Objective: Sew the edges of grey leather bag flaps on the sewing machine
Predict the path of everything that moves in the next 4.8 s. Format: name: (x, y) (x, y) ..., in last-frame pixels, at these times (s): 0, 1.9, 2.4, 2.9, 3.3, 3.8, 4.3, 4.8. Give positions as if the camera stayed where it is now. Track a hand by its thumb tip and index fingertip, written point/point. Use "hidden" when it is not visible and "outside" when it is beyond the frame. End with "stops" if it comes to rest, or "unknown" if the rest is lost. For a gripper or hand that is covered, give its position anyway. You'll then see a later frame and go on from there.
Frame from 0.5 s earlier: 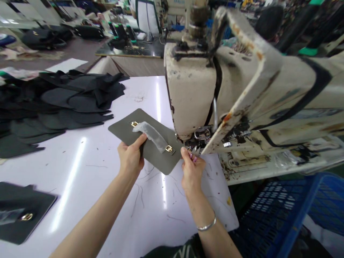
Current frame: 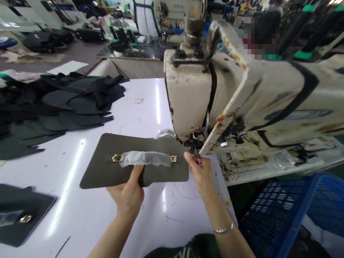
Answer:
grey leather flap with wrapped handle: (137, 161) hidden (131, 132) (139, 115) (153, 119) stops
grey leather flap with wrapped handle: hidden (156, 165) (156, 165) (156, 165) (156, 165) (169, 164) stops
pink thread snips: hidden (171, 151) (165, 150) (154, 167) (199, 162) (200, 161) (207, 162) (207, 162)

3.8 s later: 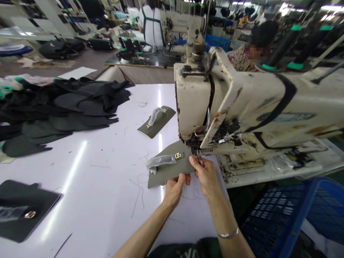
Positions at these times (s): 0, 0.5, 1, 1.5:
pink thread snips: (200, 161) (207, 162) (207, 162) (209, 167)
right hand: (190, 157)/(196, 169) (194, 161)/(192, 161) (191, 164)/(193, 160) (197, 166)/(194, 166)

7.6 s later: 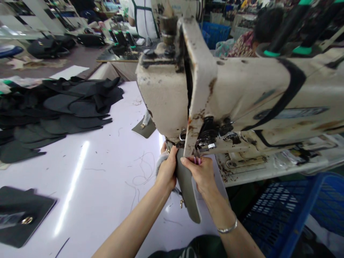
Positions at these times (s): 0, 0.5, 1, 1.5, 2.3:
pink thread snips: (197, 159) (197, 158) (197, 163) (203, 168) (204, 164)
left hand: (177, 145)/(175, 142) (152, 178)/(156, 172) (186, 175)/(184, 170) (184, 174)/(185, 169) unknown
right hand: (183, 159)/(187, 167) (182, 160)/(182, 165) (181, 165)/(181, 161) (190, 168)/(188, 166) (190, 163)/(191, 171)

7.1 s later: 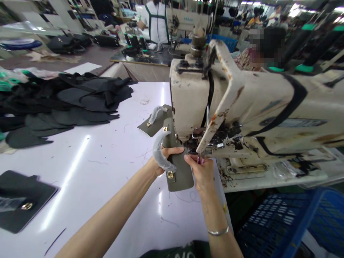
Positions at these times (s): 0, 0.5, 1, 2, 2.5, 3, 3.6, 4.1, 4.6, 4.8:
pink thread snips: (200, 159) (199, 159) (199, 161) (200, 162) (201, 161) (201, 161) (205, 158) (208, 155) stops
right hand: (185, 155)/(186, 156) (187, 155)/(186, 157) (187, 157)/(186, 163) (189, 156)/(188, 165) (189, 156)/(189, 165) (189, 155)/(193, 167) (194, 155)/(205, 166) (196, 153)/(204, 163) (196, 152)/(200, 160) (195, 152)/(198, 160)

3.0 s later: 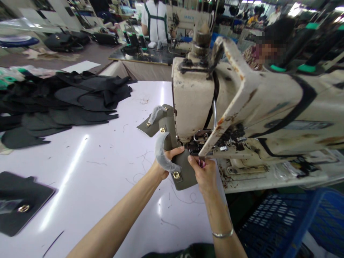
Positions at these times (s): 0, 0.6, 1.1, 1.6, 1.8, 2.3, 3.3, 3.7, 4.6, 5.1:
grey leather flap with wrapped handle: (178, 156) (177, 154) (179, 157) (178, 153) (178, 153) (178, 152) (177, 145) (177, 142) (176, 143) (174, 136)
pink thread snips: (202, 163) (206, 159) (209, 156) (208, 156) (208, 157) (206, 159) (201, 161) (199, 158) (198, 170) (196, 163)
left hand: (185, 147)/(184, 141) (186, 151)/(181, 145) (187, 151)/(183, 148) (187, 149)/(181, 143) (187, 148)/(181, 143) (188, 145)/(185, 140) (182, 136)/(186, 136) (181, 132)/(183, 130) (183, 134)/(185, 131) (181, 127)/(181, 130)
right hand: (190, 157)/(194, 169) (195, 157)/(206, 168) (197, 155)/(204, 165) (197, 153)/(201, 161) (196, 154)/(199, 161) (193, 154)/(193, 158) (190, 158)/(193, 169) (189, 154)/(194, 167) (188, 162)/(182, 170) (188, 154)/(181, 163)

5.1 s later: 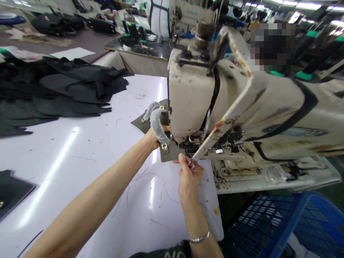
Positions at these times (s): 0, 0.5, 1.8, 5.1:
grey leather flap with wrapped handle: (169, 135) (165, 131) (151, 162) (150, 154)
right hand: (183, 154)/(175, 162) (178, 149)/(172, 160) (184, 156)/(191, 169) (181, 150)/(172, 161)

